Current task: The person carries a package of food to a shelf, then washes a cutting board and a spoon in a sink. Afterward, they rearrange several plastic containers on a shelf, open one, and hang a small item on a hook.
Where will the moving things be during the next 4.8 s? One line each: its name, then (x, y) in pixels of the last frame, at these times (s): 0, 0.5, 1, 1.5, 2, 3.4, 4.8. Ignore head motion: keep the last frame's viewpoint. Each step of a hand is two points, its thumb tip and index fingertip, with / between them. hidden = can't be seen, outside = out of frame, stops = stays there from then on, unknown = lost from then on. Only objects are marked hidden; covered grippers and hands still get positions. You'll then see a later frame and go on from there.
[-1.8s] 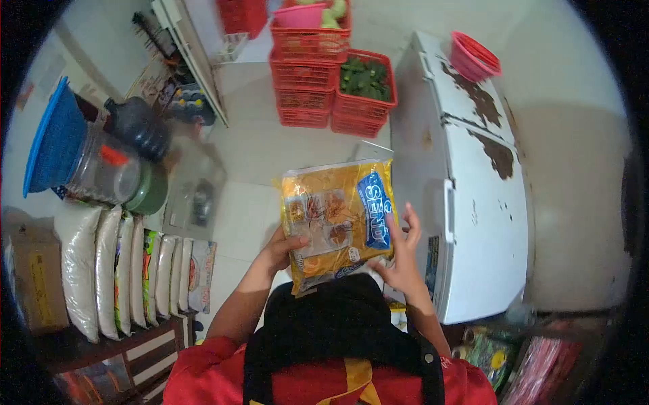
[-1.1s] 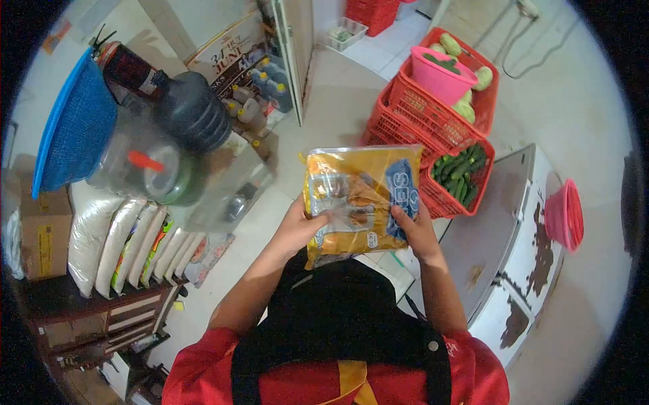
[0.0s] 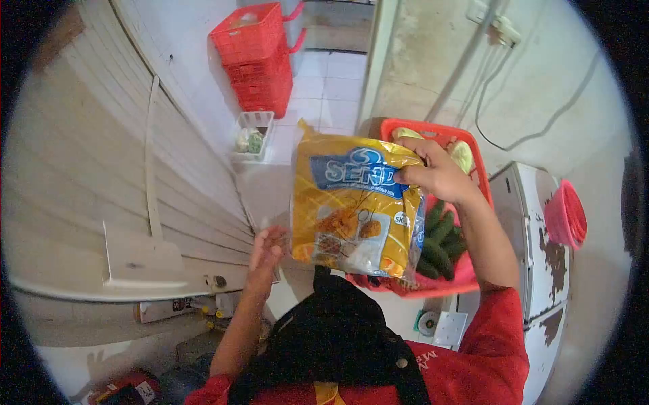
yellow food package: (357, 206) (293, 132) (268, 72) (313, 38) (357, 31) (462, 19) (501, 48)
left hand: (279, 246)/(273, 227) (253, 129)/(253, 129) (237, 73)/(242, 75) (294, 26)/(299, 33) (327, 16)/(330, 22) (404, 11)/(404, 15) (497, 41)/(497, 44)
right hand: (401, 180)/(389, 163) (309, 76)/(300, 60) (284, 53)/(285, 49) (335, 29)/(339, 33) (377, 31)/(376, 35) (466, 18)/(468, 24) (499, 45)/(504, 57)

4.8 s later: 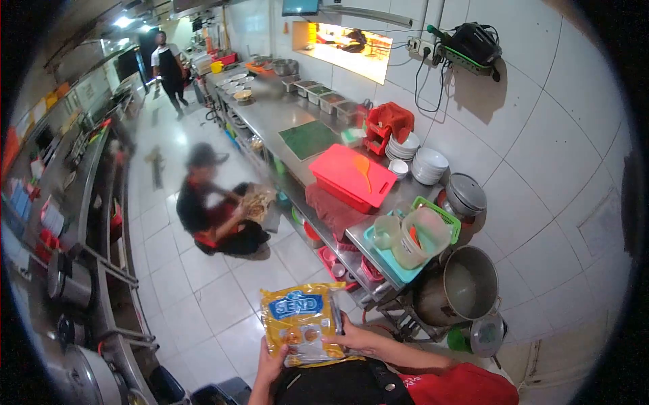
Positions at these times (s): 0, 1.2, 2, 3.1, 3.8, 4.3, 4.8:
yellow food package: (302, 324) (331, 87) (348, 68) (365, 54) (373, 53) (366, 64) (365, 62)
left hand: (286, 344)/(278, 334) (278, 153)/(281, 156) (292, 126)/(289, 121) stops
right hand: (323, 336)/(336, 309) (342, 85)/(343, 90) (358, 67)/(356, 71) (365, 58)/(375, 60) (372, 59)/(382, 62) (373, 62)/(382, 65) (355, 86)/(363, 91)

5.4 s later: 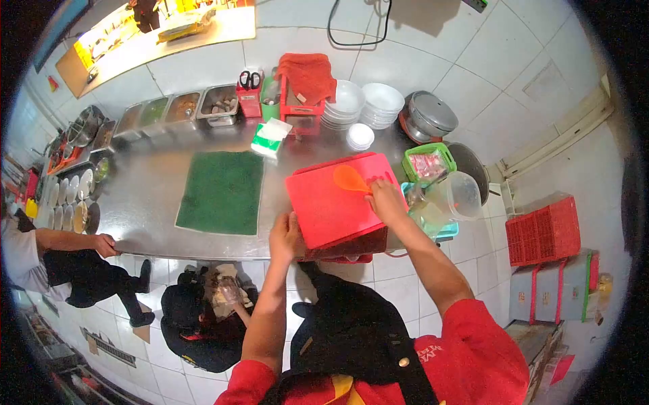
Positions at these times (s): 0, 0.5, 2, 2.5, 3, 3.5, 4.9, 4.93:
red cutting board: (343, 200) (346, 200) (350, 190) (318, 264) outside outside hidden hidden
orange plastic spoon: (354, 181) (379, 167) (403, 143) (350, 192) outside outside (151, 380) (150, 379)
left hand: (292, 215)/(291, 220) (301, 214)/(299, 218) (298, 223)/(293, 224) (320, 306)/(315, 299) outside outside unknown
right hand: (373, 196)/(372, 187) (391, 178)/(395, 172) (401, 160)/(400, 157) (347, 211)/(334, 209) outside outside (156, 387)/(158, 388) (155, 384)/(156, 385)

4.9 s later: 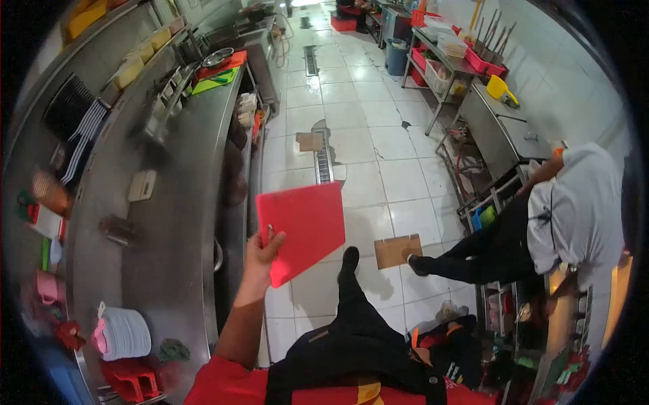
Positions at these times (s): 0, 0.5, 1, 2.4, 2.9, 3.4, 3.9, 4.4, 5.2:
red cutting board: (302, 229) (297, 94) (298, 54) (302, 11) outside outside outside outside outside
orange plastic spoon: (415, 338) (397, 153) hidden (354, 50) (330, 18) (316, 4) outside outside outside
left hand: (283, 233)/(277, 235) (289, 100)/(284, 103) (297, 53)/(294, 55) (301, 10)/(299, 13) outside outside outside outside outside
right hand: (416, 350)/(416, 352) (402, 159)/(405, 162) (395, 165)/(399, 167) (348, 51)/(349, 52) (330, 18)/(332, 20) (318, 3)/(319, 5) outside outside outside

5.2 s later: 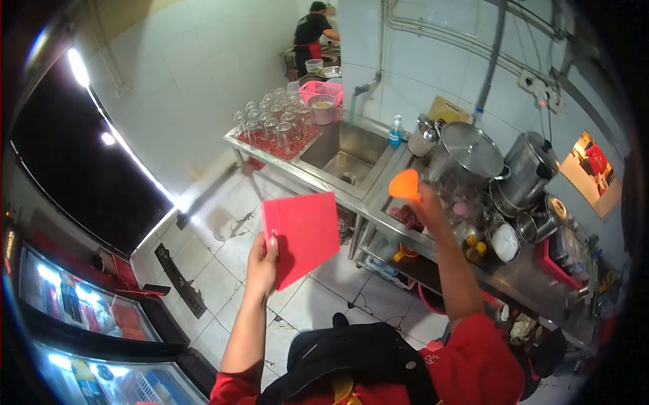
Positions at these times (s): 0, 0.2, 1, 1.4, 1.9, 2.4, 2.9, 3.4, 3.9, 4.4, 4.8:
red cutting board: (302, 236) (298, 167) (340, 141) (341, 150) (350, 149) (349, 137) (349, 144) (340, 139) (334, 135) (336, 153) (303, 200)
orange plastic spoon: (406, 186) (376, 94) (344, 79) (347, 81) (346, 81) (347, 83) (346, 83) (352, 88) (346, 137) (296, 320) (234, 382)
left hand: (274, 239)/(281, 240) (268, 161)/(275, 161) (342, 132)/(344, 139) (351, 135)/(343, 142) (351, 134)/(346, 142) (349, 130)/(351, 132) (350, 133)/(345, 139) (343, 133)/(339, 137) (337, 134)/(340, 130) (335, 148)/(337, 147) (299, 204)/(305, 198)
right hand: (407, 196)/(404, 194) (376, 111)/(376, 111) (349, 90)/(350, 95) (354, 91)/(358, 97) (353, 91)/(356, 98) (354, 93)/(358, 100) (353, 92)/(356, 99) (360, 93)/(366, 94) (339, 139)/(343, 145) (280, 315)/(278, 318) (223, 372)/(220, 368)

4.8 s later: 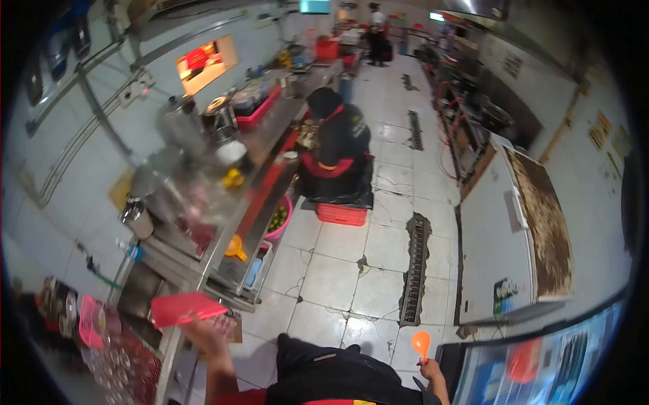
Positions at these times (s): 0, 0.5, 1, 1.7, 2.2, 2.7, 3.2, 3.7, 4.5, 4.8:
red cutting board: (188, 308) (427, 258) (469, 177) (456, 128) (446, 105) (432, 80) (419, 74) (417, 62) (414, 49) (415, 48)
orange plastic spoon: (422, 345) (459, 252) (479, 181) (457, 122) (447, 100) (430, 76) (419, 76) (419, 62) (419, 47) (421, 48)
left hand: (191, 310)/(186, 308) (427, 254)/(428, 254) (472, 179)/(479, 189) (427, 102)/(430, 107) (408, 75)/(410, 78) (379, 95)/(379, 98) (374, 83)/(373, 85) (386, 56)/(385, 58) (386, 59)/(385, 60) (393, 45)/(392, 46)
right hand: (419, 359)/(417, 365) (452, 263)/(452, 261) (478, 188)/(480, 184) (461, 125)/(463, 128) (451, 102)/(454, 105) (433, 77)/(435, 79) (421, 76)/(423, 78) (421, 83)/(423, 86) (417, 48)/(417, 49) (419, 48)/(418, 48)

